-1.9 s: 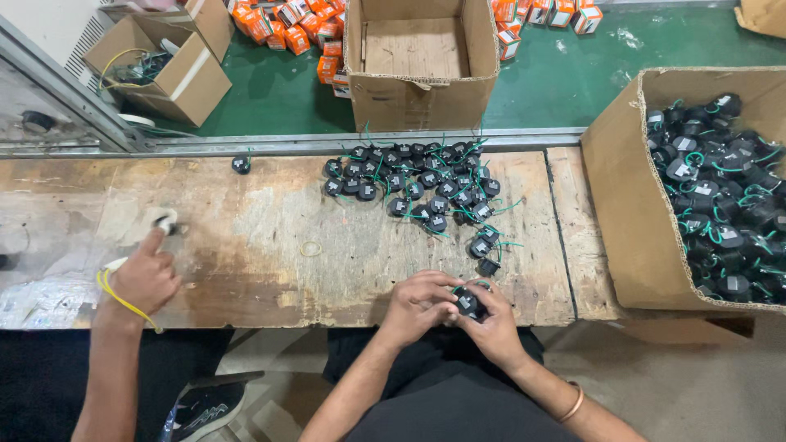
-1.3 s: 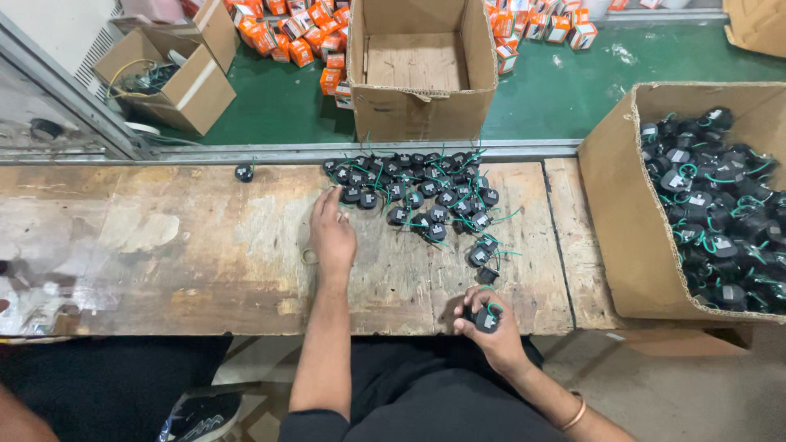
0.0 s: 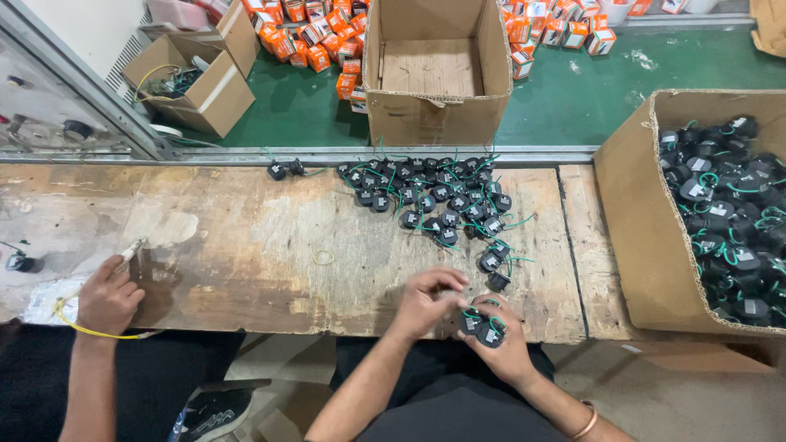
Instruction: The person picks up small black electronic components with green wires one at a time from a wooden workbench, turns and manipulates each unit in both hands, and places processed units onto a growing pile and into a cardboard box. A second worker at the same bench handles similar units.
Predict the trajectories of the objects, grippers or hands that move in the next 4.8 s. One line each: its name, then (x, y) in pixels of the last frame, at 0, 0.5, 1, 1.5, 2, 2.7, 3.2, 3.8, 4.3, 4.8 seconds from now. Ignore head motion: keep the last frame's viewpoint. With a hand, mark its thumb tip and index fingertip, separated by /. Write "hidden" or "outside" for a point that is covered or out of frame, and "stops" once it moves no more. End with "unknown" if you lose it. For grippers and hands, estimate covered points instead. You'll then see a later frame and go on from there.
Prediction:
black round component with green wire: (490, 333) (495, 331) (504, 308) (505, 325) (686, 317) hidden hidden hidden hidden hidden
black round component with green wire: (470, 322) (474, 317) (491, 289) (490, 308) (680, 288) hidden hidden hidden hidden hidden
black round component with green wire: (364, 196) (365, 208) (465, 303) (471, 322) (636, 275) hidden hidden hidden hidden hidden
black round component with green wire: (379, 203) (379, 203) (379, 203) (379, 203) (379, 203) (397, 245) (476, 331) (475, 337) hidden hidden
black round component with green wire: hidden hidden hidden hidden hidden hidden hidden hidden (245, 225) (311, 198)
left hand: (461, 293)/(454, 285) (381, 200)/(358, 176) (455, 278)/(454, 270) (472, 312)/(463, 303) (385, 231)/(380, 211) (386, 234)/(389, 228) (474, 312)/(481, 304) (482, 329)/(465, 316) (393, 234)/(381, 222) (343, 205)/(299, 178)
right hand: (462, 336)/(469, 312) (462, 331)/(467, 315) (490, 309)/(487, 286) (483, 324)/(486, 295) (641, 294)/(661, 278) (752, 264)/(754, 265) (463, 351)/(458, 332) (466, 351)/(472, 332) (723, 266)/(752, 253) (544, 306)/(549, 284)

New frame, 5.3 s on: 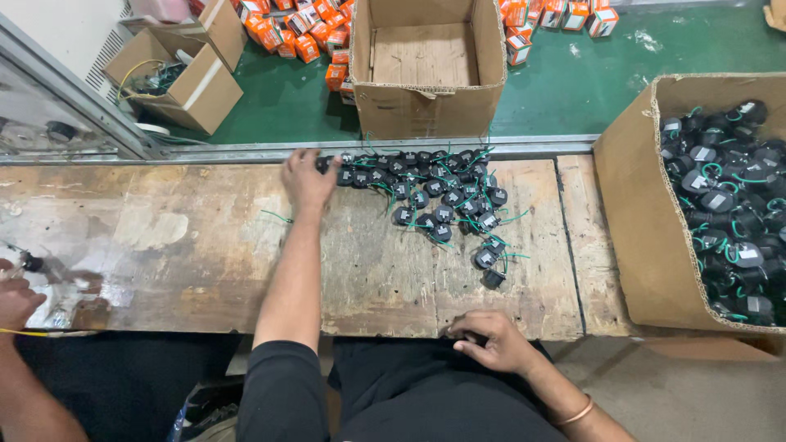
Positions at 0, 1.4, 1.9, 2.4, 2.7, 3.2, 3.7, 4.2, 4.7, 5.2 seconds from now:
black round component with green wire: (277, 228) (277, 228) (294, 301) (386, 349) (440, 378) (444, 360) (432, 348) (429, 351) (437, 338) (442, 341)
black round component with green wire: hidden (380, 250) (380, 250) (380, 250) (380, 250) (380, 250) (380, 250) (379, 250) (441, 316) (447, 324)
left hand: (349, 146)/(320, 134) (314, 281)/(296, 267) (297, 285)/(292, 285) (354, 301)/(351, 301) (451, 330)/(456, 321) (453, 329)/(440, 326) (361, 346)/(352, 342) (386, 269)/(374, 243) (428, 317)/(423, 302) (435, 330)/(429, 323)
right hand: (456, 348)/(453, 335) (449, 357)/(449, 342) (449, 364)/(449, 347) (447, 346)/(444, 299) (435, 346)/(436, 329) (437, 350)/(444, 332) (432, 346)/(435, 329) (442, 342)/(430, 328) (436, 337)/(436, 300) (436, 343)/(437, 314)

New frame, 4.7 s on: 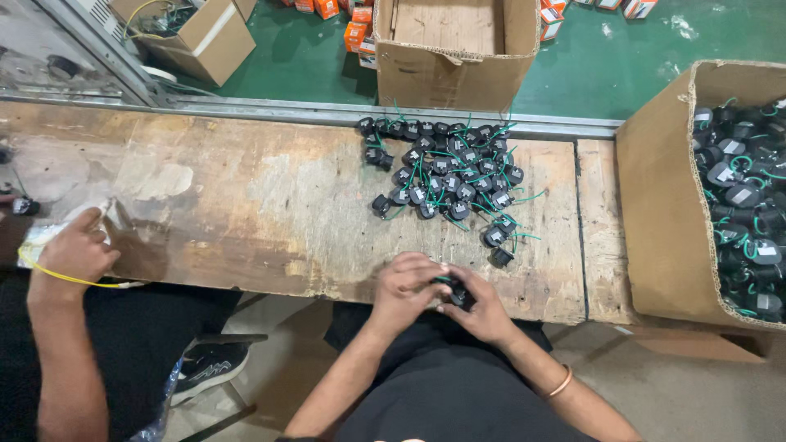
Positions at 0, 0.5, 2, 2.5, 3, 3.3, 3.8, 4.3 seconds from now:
black round component with green wire: (463, 298) (467, 302) (498, 310) (620, 283) hidden hidden hidden hidden
black round component with green wire: (450, 287) (455, 296) (506, 292) (648, 285) hidden hidden hidden hidden
black round component with green wire: (381, 205) (381, 205) (381, 205) (374, 205) (375, 206) (379, 205) (366, 212) (443, 283)
left hand: (441, 285)/(438, 269) (447, 298)/(443, 291) (388, 230)/(388, 215) (385, 231)/(386, 208) (377, 228)/(382, 217) (374, 224)/(378, 214) (365, 209)/(364, 199) (440, 262)/(448, 255)
right hand: (445, 307)/(448, 270) (444, 313)/(448, 284) (519, 307)/(500, 249) (624, 303)/(646, 256) (746, 254)/(767, 235) (601, 283)/(606, 270) (443, 315)/(435, 305) (445, 292)/(438, 262)

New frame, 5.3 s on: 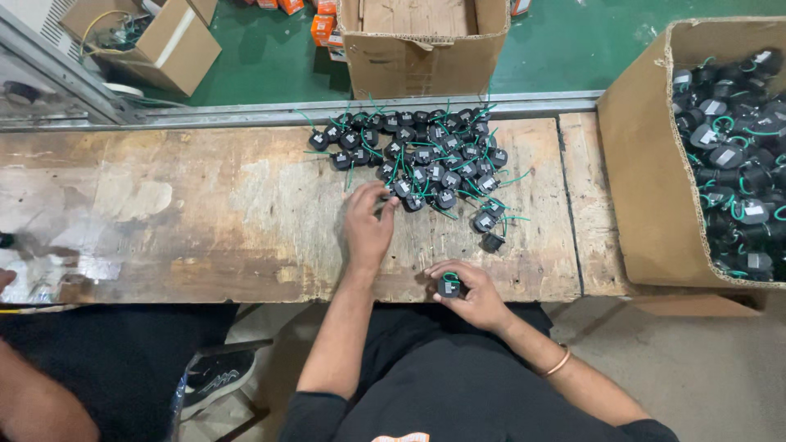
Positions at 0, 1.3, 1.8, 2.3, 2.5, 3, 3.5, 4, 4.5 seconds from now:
black round component with green wire: (450, 286) (456, 281) (456, 278) (463, 275) (469, 265) (461, 270) (463, 270) (459, 278) (458, 285)
black round component with green wire: (383, 198) (447, 272) hidden hidden hidden hidden hidden hidden hidden
black round component with green wire: (402, 188) (402, 188) (403, 189) (412, 219) (410, 206) (413, 218) (397, 226) (448, 284) (444, 287)
black round component with green wire: (413, 201) (413, 201) (413, 201) (430, 215) stops
left hand: (400, 203)/(388, 196) (440, 277)/(436, 267) (412, 209)/(404, 197) (407, 217)/(393, 200) (405, 222)/(395, 194) (407, 224)/(381, 190) (399, 224)/(382, 197) (443, 268)/(448, 258) (449, 274)/(434, 266)
right hand: (436, 295)/(433, 276) (440, 291)/(442, 267) (441, 288)/(445, 268) (448, 279)/(444, 266) (450, 275)/(453, 252) (444, 285)/(446, 259) (442, 290)/(446, 257) (440, 293)/(442, 259) (436, 295)/(442, 270)

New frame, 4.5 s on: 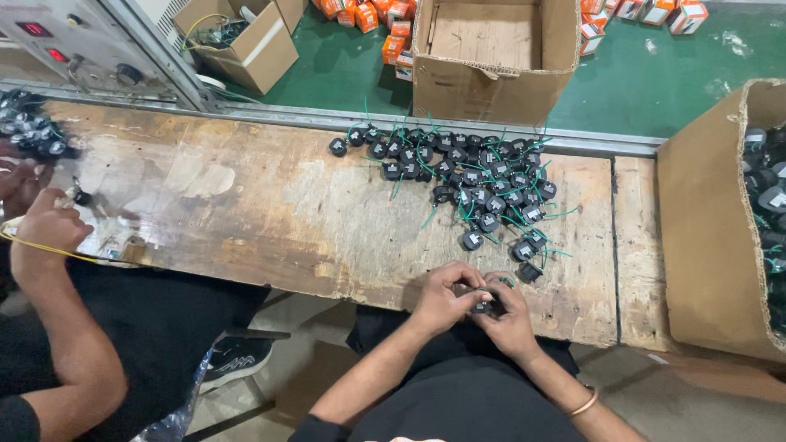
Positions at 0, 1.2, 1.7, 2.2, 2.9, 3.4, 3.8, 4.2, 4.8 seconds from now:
black round component with green wire: (494, 306) (497, 318) (497, 319) (497, 322) (488, 326) stops
black round component with green wire: (480, 304) (486, 311) (486, 312) (486, 315) (479, 318) stops
black round component with green wire: (472, 239) (452, 247) stops
left hand: (488, 292)/(474, 282) (451, 240)/(434, 207) (391, 285)/(383, 268) (315, 289)/(299, 277) (145, 343)/(85, 353) (139, 366)/(85, 371) (124, 360)/(73, 377) (271, 332)/(250, 320) (96, 353)/(6, 401)
right hand: (470, 311)/(479, 288) (466, 322)/(473, 312) (467, 324)/(474, 312) (468, 326)/(472, 314) (457, 329)/(465, 318) stops

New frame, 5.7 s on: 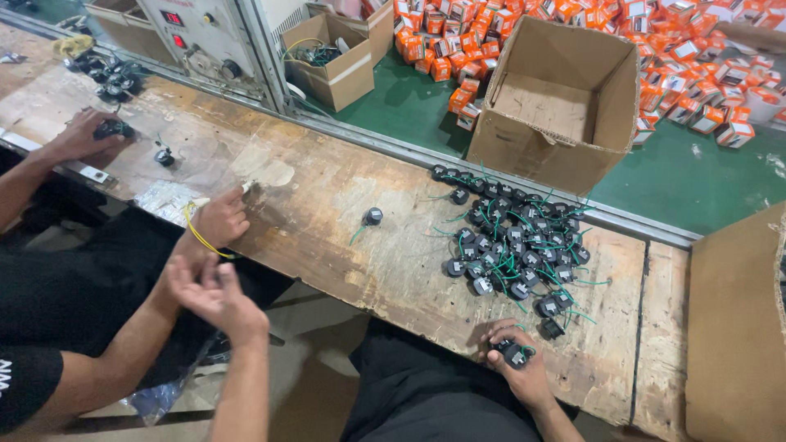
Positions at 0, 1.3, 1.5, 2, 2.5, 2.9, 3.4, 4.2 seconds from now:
black round component with green wire: (517, 357) (527, 356) (531, 357) (537, 359) (522, 352) (517, 358) (520, 354) (550, 321)
black round component with green wire: (506, 347) (510, 345) (514, 347) (519, 350) (510, 336) (508, 344) (510, 343) (535, 319)
black round component with green wire: (373, 216) hidden hidden hidden (498, 325) (501, 333) (491, 326) (516, 323)
left hand: (224, 254)/(163, 252) (452, 294)/(449, 267) (444, 279)/(446, 265) (434, 261)/(434, 260) (505, 301)/(503, 296) (516, 312)/(518, 309) (516, 330)/(505, 318) (466, 279)/(467, 268)
right hand: (489, 353)/(493, 344) (502, 356)/(499, 343) (506, 358)/(503, 344) (513, 358)/(509, 345) (494, 347)/(510, 313) (486, 349)/(506, 322) (491, 348)/(510, 325) (545, 325)/(540, 301)

